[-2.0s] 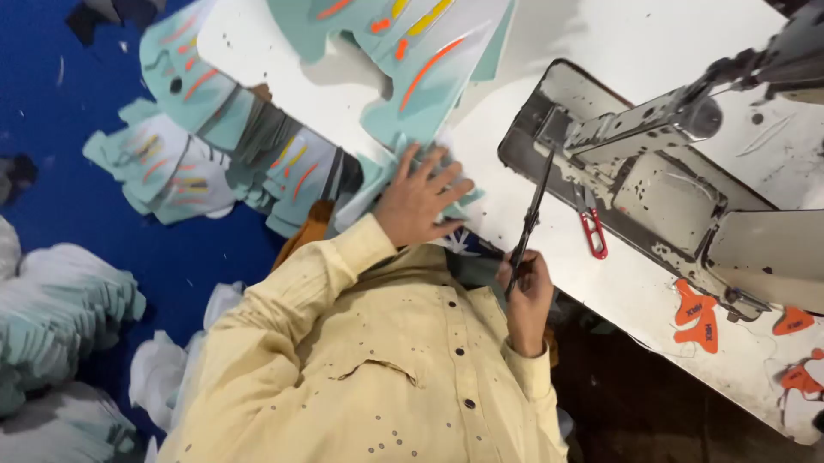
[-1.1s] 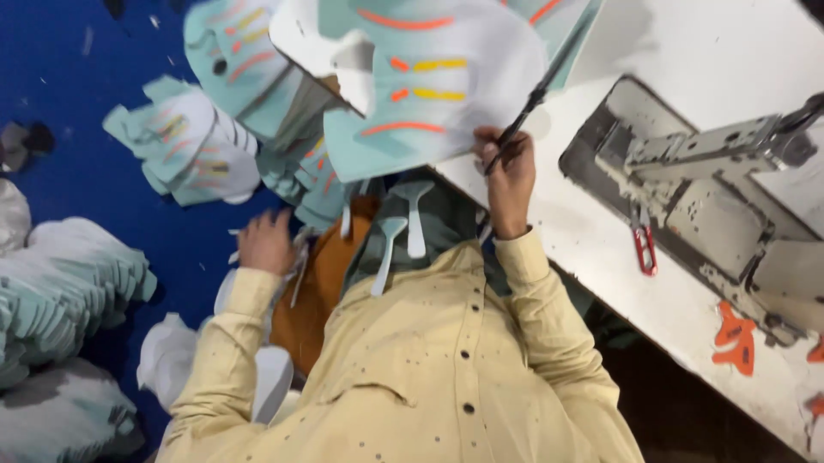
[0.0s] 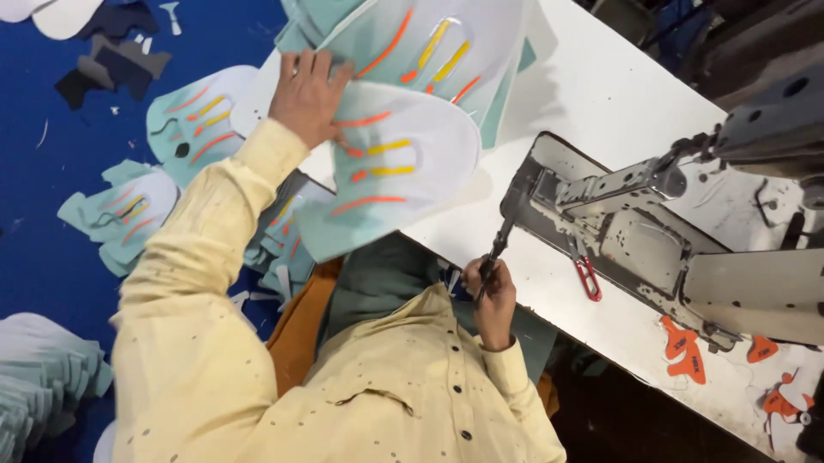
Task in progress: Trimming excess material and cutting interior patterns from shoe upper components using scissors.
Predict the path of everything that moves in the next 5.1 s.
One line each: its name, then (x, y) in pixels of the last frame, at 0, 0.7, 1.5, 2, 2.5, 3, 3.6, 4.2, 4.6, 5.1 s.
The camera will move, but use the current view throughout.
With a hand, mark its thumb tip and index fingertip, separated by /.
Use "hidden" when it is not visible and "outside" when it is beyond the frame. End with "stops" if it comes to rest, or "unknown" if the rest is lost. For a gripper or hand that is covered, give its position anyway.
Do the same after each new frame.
large black scissors: (500, 242) (535, 251) (488, 237) (484, 243) (482, 251) (485, 254) (484, 258) (483, 258) (475, 257) (472, 255)
mint and white shoe upper: (389, 158) (421, 125) (434, 153) (436, 164) (442, 178) (456, 185) (476, 191) (479, 195) (470, 196) (469, 204)
left hand: (344, 140)/(349, 66) (392, 183)/(384, 160) (414, 209)/(413, 197) (413, 213)/(413, 202) (417, 222)/(418, 206) (420, 212)/(421, 205) (430, 204)/(430, 192) (432, 209)/(431, 205) (432, 199)/(431, 173) (431, 191)/(429, 152)
right hand: (475, 268)/(474, 269) (505, 268)/(509, 271) (468, 314)/(459, 304) (451, 298)/(455, 278) (463, 289)/(459, 287) (467, 290)/(468, 287) (471, 300)/(470, 294) (468, 296)/(470, 297) (459, 291)/(465, 298) (456, 285)/(448, 277)

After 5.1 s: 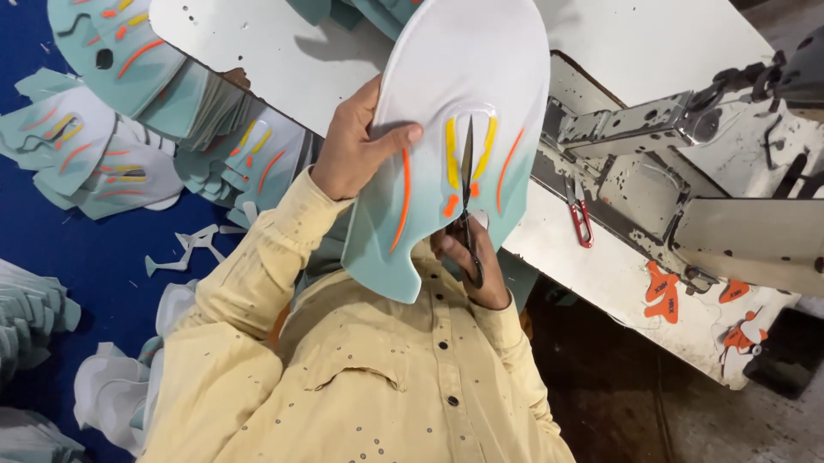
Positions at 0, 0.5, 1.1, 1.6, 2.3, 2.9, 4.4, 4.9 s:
large black scissors: (465, 206) (460, 202) (468, 188) (463, 143) (477, 126) (469, 144) (470, 157) (469, 165)
mint and white shoe upper: (463, 144) (451, 138) (459, 148) (448, 148) (465, 149) (467, 163) (466, 152) (460, 174)
left hand: (421, 131)/(418, 80) (409, 113)/(406, 67) (401, 114)/(402, 118) (387, 125)/(392, 90) (397, 141)/(398, 89) (401, 156)/(401, 103) (418, 163)/(417, 149) (417, 187)/(424, 169)
right hand: (446, 240)/(437, 228) (443, 240)/(438, 244) (447, 237)/(443, 217) (434, 226)/(435, 191) (431, 216)/(424, 203) (429, 238)/(422, 234) (477, 238)/(467, 214) (466, 228)/(446, 202)

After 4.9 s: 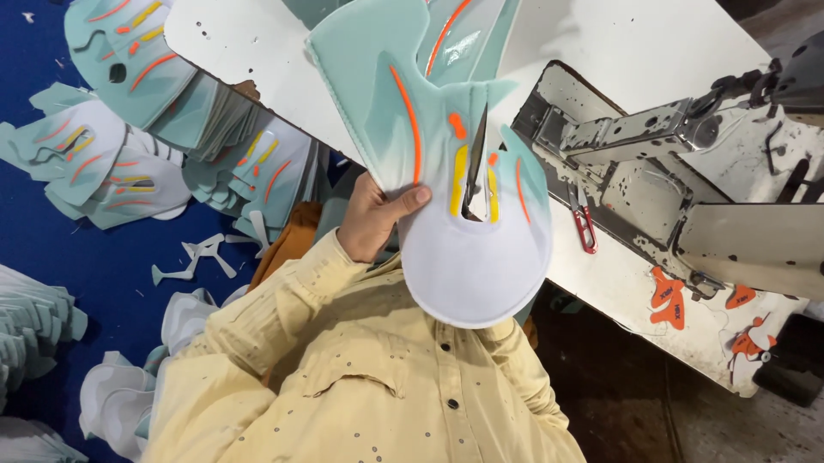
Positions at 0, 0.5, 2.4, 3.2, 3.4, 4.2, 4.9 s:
large black scissors: (474, 174) (474, 183) (497, 197) (482, 172) (488, 167) (478, 201) (478, 206)
mint and white shoe upper: (466, 183) (457, 196) (90, 160) stops
mint and white shoe upper: (461, 32) (461, 32) outside (430, 84) (432, 92) (461, 111) (477, 129)
left hand: (424, 195)/(430, 178) (417, 201)/(424, 188) outside (393, 149)/(391, 130) (397, 155)/(398, 140) (401, 142)/(396, 122) (413, 139)/(412, 122)
right hand: (471, 236)/(451, 210) (477, 242)/(450, 221) (467, 234)/(463, 236) (451, 254)/(443, 231) (449, 245)/(442, 226) (465, 244)/(453, 226) (462, 252)/(464, 250)

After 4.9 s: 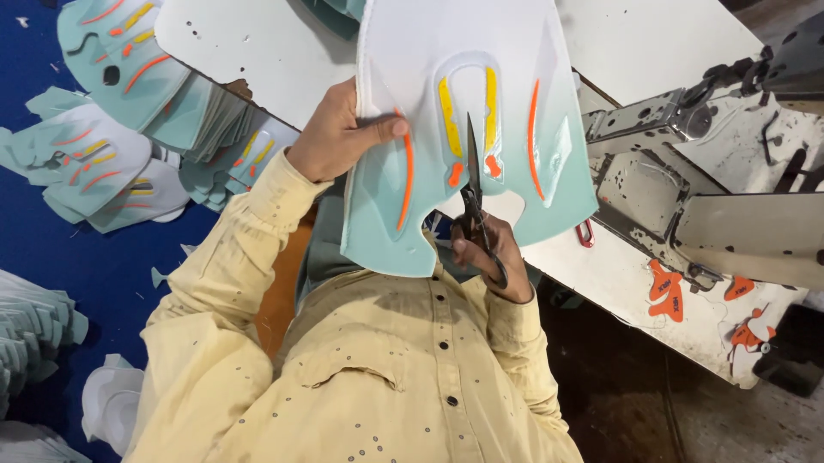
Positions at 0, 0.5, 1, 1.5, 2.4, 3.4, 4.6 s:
large black scissors: (472, 197) (469, 194) (464, 194) (461, 189) (464, 119) (447, 140) (460, 137)
mint and white shoe upper: (469, 116) (464, 123) (456, 135) (434, 148) (428, 131) (439, 141) (441, 111)
left hand: (405, 128)/(404, 112) (408, 139)/(402, 128) (421, 98)/(416, 54) (413, 124)/(413, 70) (393, 142)/(389, 95) (385, 163)/(377, 103) (393, 132)/(393, 120)
right hand: (457, 243)/(460, 241) (451, 237)/(452, 239) (444, 232)/(448, 243) (443, 237)/(438, 213) (430, 214)/(421, 188) (440, 240)/(427, 240) (456, 239)/(452, 204)

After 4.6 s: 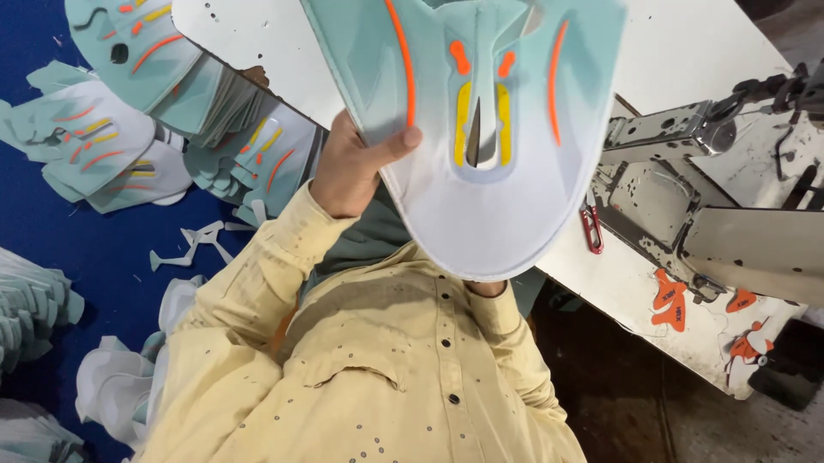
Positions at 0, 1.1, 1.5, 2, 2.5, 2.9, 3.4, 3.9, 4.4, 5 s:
large black scissors: (474, 141) (479, 171) (477, 180) (481, 163) (482, 173) (483, 218) (486, 177) (507, 188) (455, 251) (481, 169)
mint and white shoe upper: (480, 129) (477, 179) (469, 191) (446, 208) (441, 213) (363, 163) outside (101, 130) stops
mint and white shoe upper: (486, 21) (486, 21) (486, 21) (486, 21) (486, 21) (486, 21) (486, 21) outside (412, 46) (428, 78)
left hand: (414, 136)/(414, 125) (427, 182)/(432, 170) (422, 191)/(427, 178) (408, 176)/(422, 154) (409, 182)/(426, 158) (304, 165)/(290, 146) (145, 85)/(57, 80) outside (366, 143)/(369, 109) (407, 163)/(404, 138)
right hand: (464, 243)/(462, 208) (475, 228)/(452, 202) (479, 232)/(449, 210) (476, 236)/(455, 216) (488, 238)/(472, 217) (464, 218)/(462, 197) (459, 209)/(456, 215) (477, 222)/(471, 224) (435, 247)/(428, 245) (445, 240)/(442, 219)

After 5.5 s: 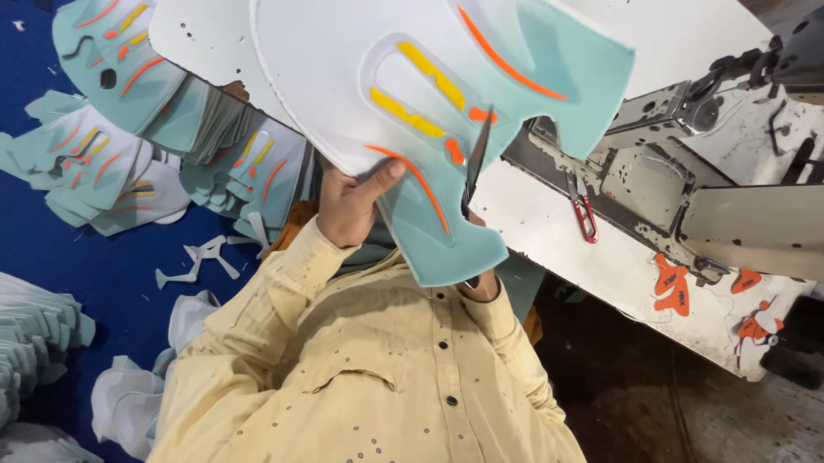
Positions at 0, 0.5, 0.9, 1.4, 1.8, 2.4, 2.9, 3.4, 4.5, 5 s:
large black scissors: (472, 174) (473, 188) (468, 197) (469, 195) (467, 195) (461, 197) (459, 197) (461, 200) (471, 105) (465, 116)
mint and white shoe upper: (418, 96) (437, 108) (458, 105) (463, 111) (464, 122) (459, 126) (457, 139) (453, 135) (475, 131) (477, 135)
left hand: (398, 170)/(400, 149) (401, 160)/(400, 150) (400, 140)/(395, 134) (408, 147)/(407, 138) (409, 152)/(409, 147) (416, 115)/(410, 60) (411, 130)/(402, 71) (416, 94)/(401, 40) (406, 157)/(405, 107) (395, 152)/(386, 109)
right hand: (431, 225)/(426, 200) (452, 229)/(450, 222) (457, 243)/(460, 241) (448, 240)/(450, 235) (450, 239)/(451, 239) (446, 237)/(438, 238) (439, 236)/(438, 240) (440, 230)/(438, 229) (444, 207)/(433, 177) (443, 211)/(434, 192)

